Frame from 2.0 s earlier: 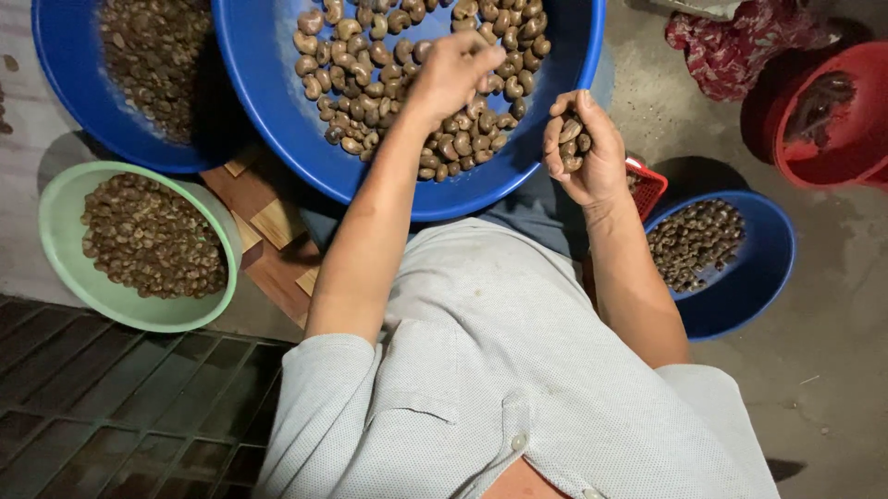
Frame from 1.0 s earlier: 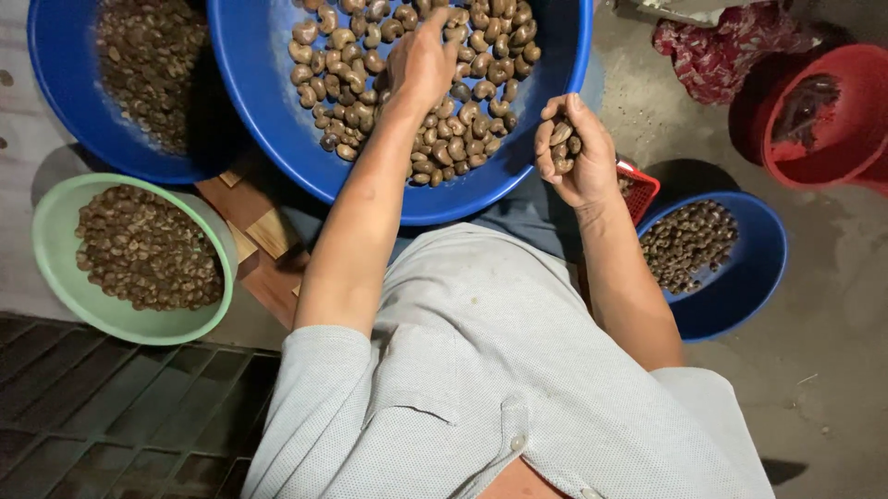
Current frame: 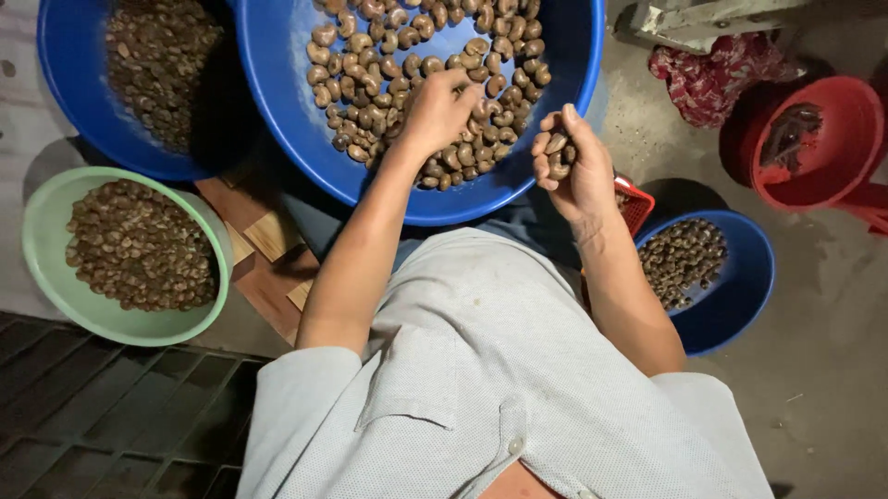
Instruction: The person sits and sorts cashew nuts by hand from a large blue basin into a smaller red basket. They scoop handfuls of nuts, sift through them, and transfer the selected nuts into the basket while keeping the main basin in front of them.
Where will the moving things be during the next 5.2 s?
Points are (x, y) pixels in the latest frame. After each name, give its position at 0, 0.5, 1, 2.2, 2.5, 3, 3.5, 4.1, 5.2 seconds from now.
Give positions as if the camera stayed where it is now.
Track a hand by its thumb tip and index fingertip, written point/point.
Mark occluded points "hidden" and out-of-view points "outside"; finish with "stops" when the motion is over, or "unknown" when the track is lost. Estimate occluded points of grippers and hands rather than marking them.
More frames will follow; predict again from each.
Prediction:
large blue basin of cashews: (419, 58) (419, 58) (419, 58) (419, 58) (419, 58) (419, 58) (426, 51) (405, 47) (413, 45)
handful of cashew nuts: (559, 154) (473, 148) (477, 161) hidden hidden hidden hidden hidden hidden
left hand: (478, 90)/(479, 99) (494, 129)/(497, 123) (492, 138)/(489, 118) (472, 165)/(469, 151) (468, 173)/(470, 158) (366, 143)/(361, 132) (240, 100)/(244, 87) (244, 93)/(226, 85) (261, 92)/(236, 82)
right hand: (569, 108)/(544, 125) (488, 91)/(465, 117) (470, 116)/(460, 127) (690, 261)/(705, 260) (633, 178)/(635, 178) (574, 136)/(616, 107) (443, 102)/(452, 53) (368, 109)/(373, 48) (366, 43)/(350, 38)

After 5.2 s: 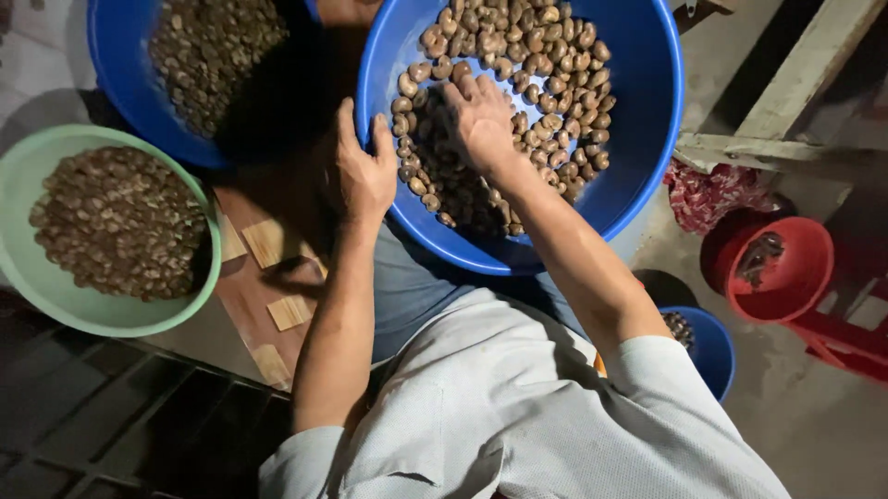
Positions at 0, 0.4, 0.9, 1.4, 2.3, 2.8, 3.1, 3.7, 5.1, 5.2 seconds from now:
handful of cashew nuts: hidden hidden hidden (441, 67) (435, 65) (448, 44) (462, 35) (464, 51) (466, 44) (472, 46)
left hand: (378, 118)/(352, 101) (397, 113)/(390, 85) (470, 58)/(462, 19) (447, 64)/(446, 56) (444, 62)/(443, 40) (459, 34)/(454, 18) (479, 32)/(471, 15) (486, 40)/outside (466, 6)/(471, 11) (492, 6)/(488, 18)
right hand: (464, 96)/(443, 87) (521, 135)/(516, 136) (533, 149)/(536, 165) (513, 55)/(501, 86) (559, 77)/(547, 82) (539, 93)/(543, 113) (541, 96)/(549, 123) (528, 86)/(514, 45) (518, 74)/(506, 43) (521, 78)/(505, 26)

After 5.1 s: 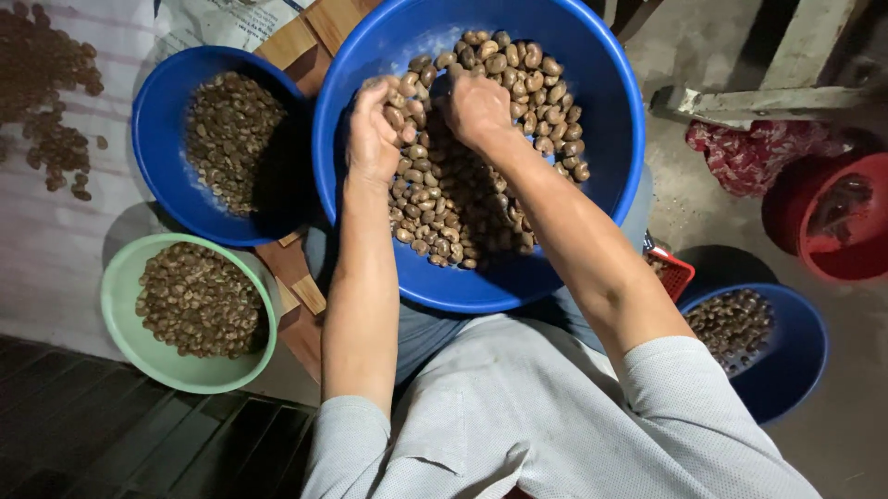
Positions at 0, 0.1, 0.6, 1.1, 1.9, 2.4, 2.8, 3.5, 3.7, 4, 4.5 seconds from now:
handful of cashew nuts: (398, 114) (400, 118) (420, 85) (422, 87) (402, 167) (421, 145) (475, 107) (470, 122) (480, 129) (480, 139) (470, 160)
left hand: (387, 83)/(395, 84) (406, 80)/(408, 88) (426, 78)/(424, 54) (427, 74)/(428, 71) (388, 134)/(406, 143) (429, 117)/(440, 123) (490, 93)/(489, 72) (484, 111)/(486, 98) (503, 125)/(498, 102) (505, 134)/(496, 110) (484, 129)/(486, 131)
right hand: (476, 106)/(459, 79) (480, 109)/(453, 65) (481, 114)/(469, 97) (503, 87)/(496, 94) (514, 85)/(482, 34) (584, 121)/(570, 128) (558, 198)/(582, 223) (574, 203)/(593, 225) (574, 203)/(592, 226) (567, 204)/(594, 225) (552, 181)/(570, 178)

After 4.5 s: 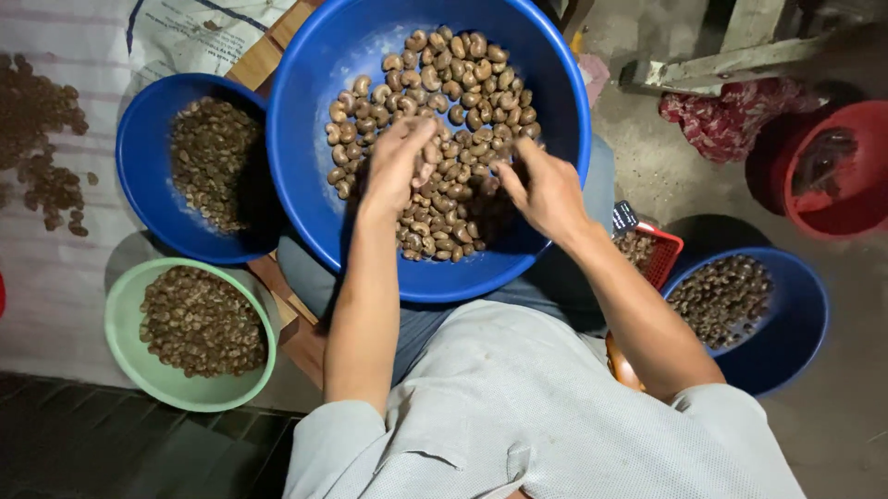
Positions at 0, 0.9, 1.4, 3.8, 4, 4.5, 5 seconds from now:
handful of cashew nuts: (422, 157) (388, 176) (415, 219) hidden hidden hidden hidden
handful of cashew nuts: hidden hidden hidden (500, 128) (460, 147) (399, 210) (407, 210)
left hand: (429, 125)/(435, 127) (377, 139)/(390, 150) (389, 156)/(403, 171) (511, 135)/(507, 121) (477, 145)/(476, 132) (399, 193)/(401, 182) (411, 199)/(414, 188)
right hand: (498, 167)/(515, 163) (478, 123)/(477, 110) (415, 193)/(409, 209) (715, 286)/(731, 272) (701, 230)/(713, 215) (477, 175)/(484, 127) (464, 238)/(475, 191)

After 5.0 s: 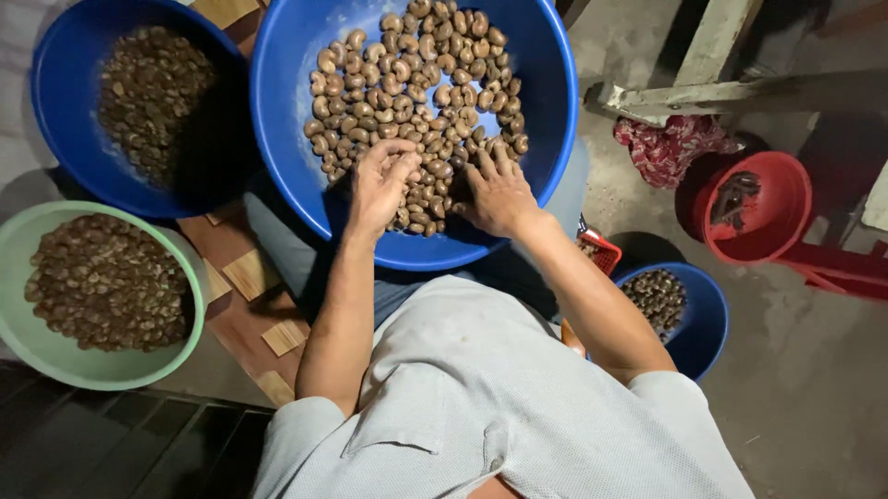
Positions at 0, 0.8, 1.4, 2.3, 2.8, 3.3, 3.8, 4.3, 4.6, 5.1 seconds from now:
handful of cashew nuts: (402, 168) (404, 174) (420, 140) (418, 140) (413, 137) (415, 139) (413, 140) (414, 133) stops
left hand: (409, 157)/(413, 146) (411, 156)/(415, 149) (416, 102)/(427, 120) (419, 100)/(430, 112) (419, 104)/(424, 125) stops
right hand: (453, 207)/(467, 163) (453, 115)/(448, 91) (441, 132)/(442, 127) (434, 127)/(439, 120) (460, 103)/(468, 64) (450, 125)/(456, 90) (478, 97)/(482, 85) (480, 80)/(496, 54) (487, 84)/(499, 64) (487, 109)/(502, 103)

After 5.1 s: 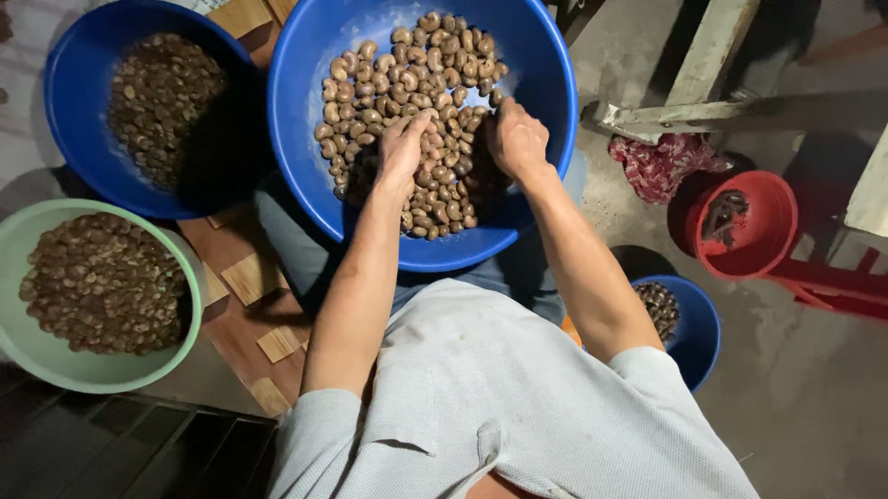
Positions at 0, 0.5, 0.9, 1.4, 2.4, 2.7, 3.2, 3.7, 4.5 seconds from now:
right hand: (489, 123)/(504, 117) (498, 109)/(511, 105) (483, 89)/(496, 76) (476, 103)/(497, 95) (456, 105)/(461, 81) (445, 122)/(440, 71) (458, 130)/(469, 94) (465, 120)/(472, 92) (466, 112)/(478, 106)

